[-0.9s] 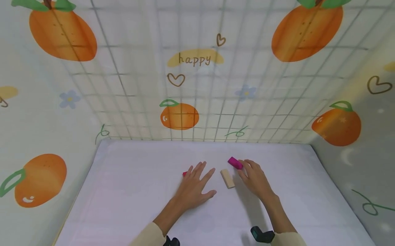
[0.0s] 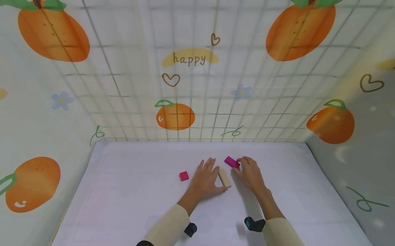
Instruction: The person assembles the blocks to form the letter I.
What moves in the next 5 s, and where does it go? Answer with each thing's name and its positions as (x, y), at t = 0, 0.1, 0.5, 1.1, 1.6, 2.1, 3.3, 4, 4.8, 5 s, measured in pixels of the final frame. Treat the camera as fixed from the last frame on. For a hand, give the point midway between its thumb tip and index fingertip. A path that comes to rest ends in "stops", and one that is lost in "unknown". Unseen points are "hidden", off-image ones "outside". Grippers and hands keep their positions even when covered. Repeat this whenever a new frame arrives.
plain wooden rectangular block: (225, 178) (225, 178) (225, 178) (224, 178) (215, 177) (205, 180) (203, 200) stops
magenta rectangular block: (232, 163) (232, 163) (232, 163) (231, 162) (232, 163) (230, 165) (221, 189) (215, 210) (209, 223) (209, 224)
left hand: (234, 174) (233, 174) (234, 175) (234, 175) (227, 175) (217, 177) (214, 196) stops
right hand: (247, 163) (247, 163) (247, 164) (247, 164) (246, 164) (244, 167) (235, 191) (229, 211) (223, 222) (222, 224)

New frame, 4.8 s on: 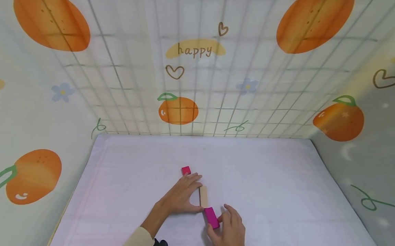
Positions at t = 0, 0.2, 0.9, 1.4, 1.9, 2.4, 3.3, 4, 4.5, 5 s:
left hand: (215, 193) (215, 191) (213, 206) (215, 218) (215, 219) (215, 218) (212, 215) (204, 192) (196, 171) (196, 169)
right hand: (225, 218) (224, 220) (221, 223) (222, 222) (222, 222) (221, 221) (221, 220) (228, 201) (223, 193) (219, 196)

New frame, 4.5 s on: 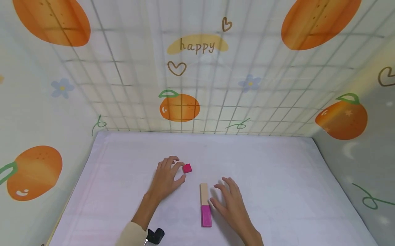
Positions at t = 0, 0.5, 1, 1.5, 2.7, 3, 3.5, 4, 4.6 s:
small pinkish-red cube: (187, 168) (187, 168) (187, 168) (187, 167) (198, 171) (201, 173) (202, 177) stops
left hand: (197, 168) (197, 166) (197, 166) (197, 167) (207, 169) (210, 171) (211, 174) stops

